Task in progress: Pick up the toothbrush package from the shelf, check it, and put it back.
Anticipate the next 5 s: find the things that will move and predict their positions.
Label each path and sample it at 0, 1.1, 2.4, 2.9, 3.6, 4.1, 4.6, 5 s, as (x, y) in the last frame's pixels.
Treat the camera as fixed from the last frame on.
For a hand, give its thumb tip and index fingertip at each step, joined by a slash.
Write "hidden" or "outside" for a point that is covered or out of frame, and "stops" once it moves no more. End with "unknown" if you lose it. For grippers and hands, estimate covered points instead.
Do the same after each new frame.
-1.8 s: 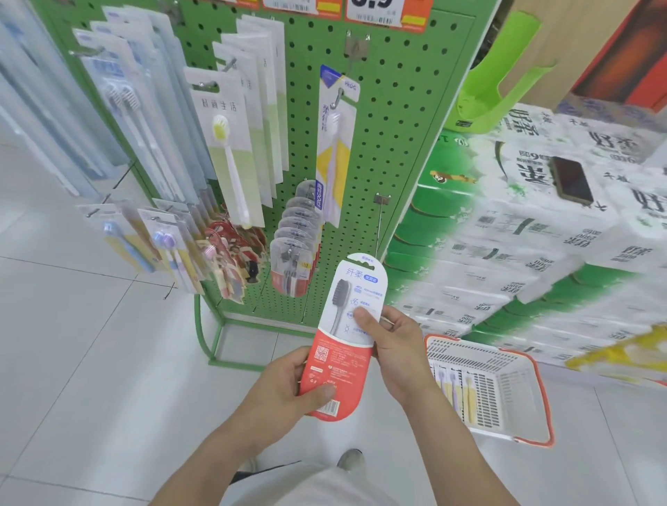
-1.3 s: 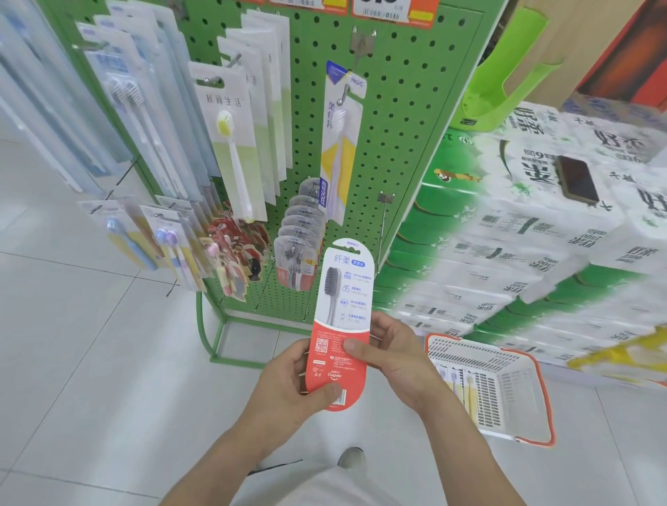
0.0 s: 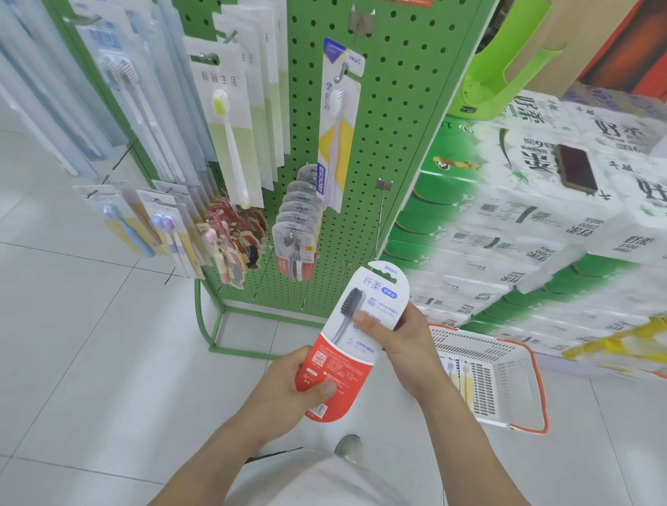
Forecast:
red and white toothbrush package: (351, 341) (347, 329) (329, 309) (398, 278) (360, 231) (355, 230) (352, 216) (349, 221)
left hand: (335, 386)/(333, 363) (339, 332)/(354, 321) (314, 285)/(304, 280) (313, 252)/(308, 233) (318, 240)/(305, 210) (316, 235)/(307, 209) (318, 240)/(305, 207) (314, 246)/(305, 209)
right hand: (354, 319)/(362, 301) (357, 331)/(358, 307) (342, 317)/(341, 311) (409, 283)/(403, 284) (370, 239)/(371, 235) (369, 239)/(368, 231) (365, 226)/(364, 216) (365, 233)/(362, 225)

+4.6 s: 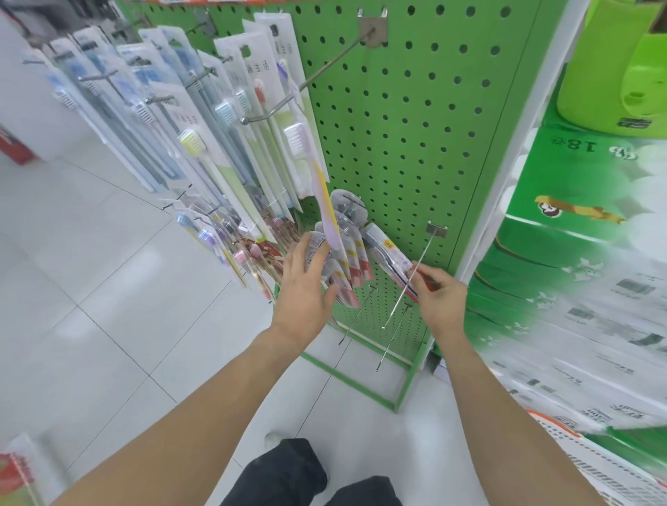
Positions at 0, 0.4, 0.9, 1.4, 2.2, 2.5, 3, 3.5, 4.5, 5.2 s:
red and white toothbrush package: (393, 261) (386, 264) (385, 259) (374, 251) (364, 363) stops
left hand: (335, 283)/(326, 244) (330, 289)/(326, 246) (325, 289)/(325, 245) (326, 291)/(325, 247) (323, 294)/(323, 248) (323, 293)/(322, 248) (322, 289)/(318, 245) (326, 286)/(315, 239) (330, 282)/(316, 238) (303, 304)/(272, 264)
right hand: (410, 275)/(412, 263) (410, 283)/(409, 273) (405, 276)/(403, 264) (387, 262)/(389, 252) (376, 275)/(378, 268) (433, 280)/(433, 279) (379, 216)/(378, 212) (361, 213)/(358, 216) (358, 207)/(356, 223) (386, 247)/(380, 239)

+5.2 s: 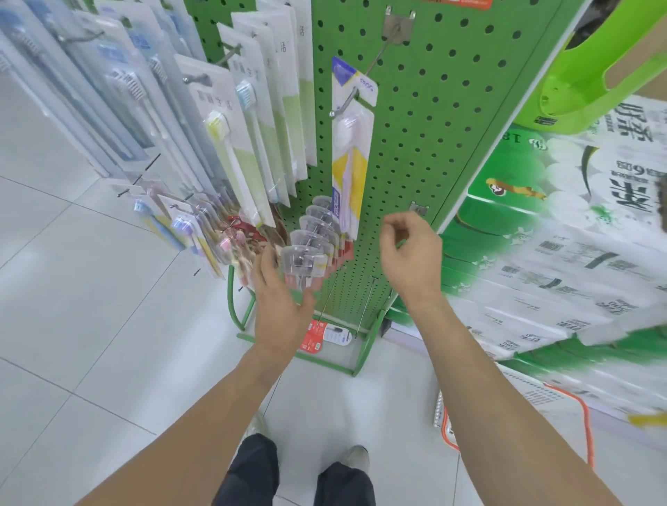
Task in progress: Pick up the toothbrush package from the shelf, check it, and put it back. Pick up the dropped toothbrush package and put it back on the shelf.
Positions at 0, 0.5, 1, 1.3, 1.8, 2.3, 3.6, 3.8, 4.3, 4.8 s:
red and white toothbrush package: (328, 333) (328, 333) (328, 333) (325, 333) (323, 331) (310, 352) (280, 306) (288, 299) (289, 293) (303, 275)
red and white toothbrush package: (308, 341) (308, 341) (308, 341) (297, 340) (299, 339) (272, 360) (223, 363) (229, 362) (231, 367) (225, 378)
left hand: (307, 286)/(271, 250) (274, 369)/(275, 374) (285, 352)/(287, 347) (289, 345)/(292, 332) (290, 344)/(299, 330) (275, 361)/(269, 361) (227, 366)/(227, 358) (233, 364)/(232, 355) (235, 367)/(236, 355) (227, 377)/(228, 364)
right hand: (389, 227)/(382, 220) (338, 361)/(335, 365) (315, 357)/(317, 350) (324, 350)/(326, 339) (331, 341)/(329, 331) (309, 354)/(313, 354) (281, 289)/(301, 275) (283, 284)/(309, 276) (281, 279)/(306, 276) (283, 273)/(328, 268)

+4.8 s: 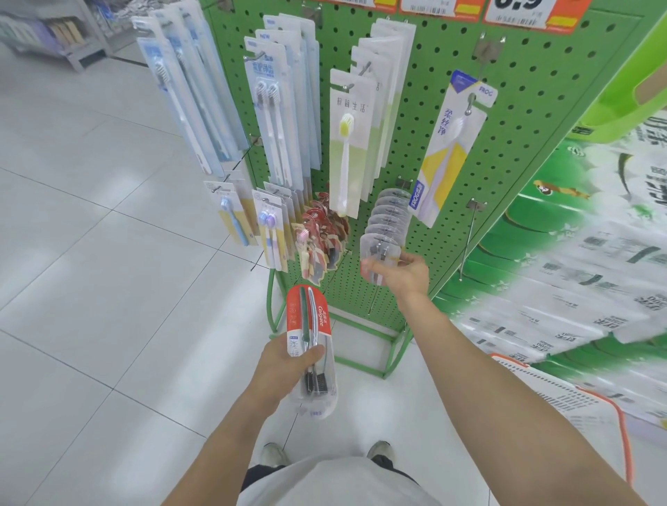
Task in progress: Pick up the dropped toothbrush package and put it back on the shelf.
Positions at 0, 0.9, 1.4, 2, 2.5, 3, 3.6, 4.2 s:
red and white toothbrush package: (312, 351) (321, 352) (322, 363) (342, 382) (349, 359) (338, 350) (319, 340) (317, 338)
left hand: (320, 346)/(317, 337) (277, 324)/(289, 343) (298, 353)/(292, 331) (326, 330)/(316, 323) (323, 330)/(323, 312) (307, 323)/(304, 314) (285, 313)/(285, 310) (300, 321)/(286, 304)
right hand: (362, 258)/(394, 257) (349, 363)/(347, 348) (356, 350)/(351, 330) (345, 375)/(334, 353) (361, 354)/(347, 342) (361, 368)/(345, 345) (354, 391)/(332, 336) (343, 372)/(332, 353)

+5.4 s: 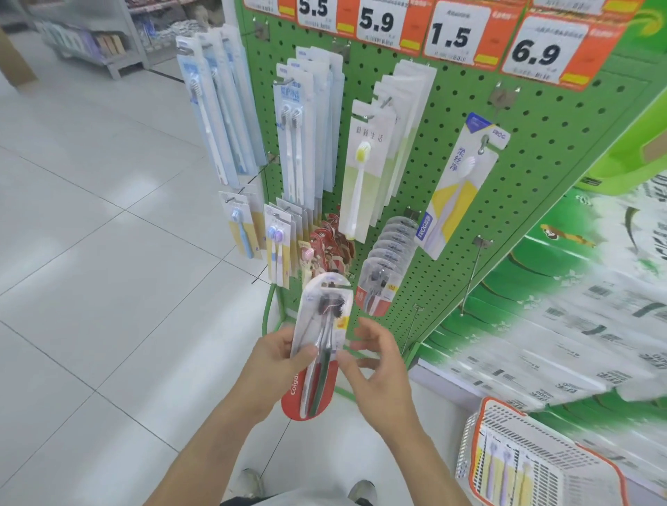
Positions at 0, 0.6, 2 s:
red and white toothbrush package: (317, 346) (371, 322) (380, 281)
left hand: (312, 347)/(322, 336) (374, 301)/(376, 259) (375, 285)/(378, 261)
right hand: (339, 348)/(355, 319) (387, 301)/(386, 312) (386, 281)/(395, 287)

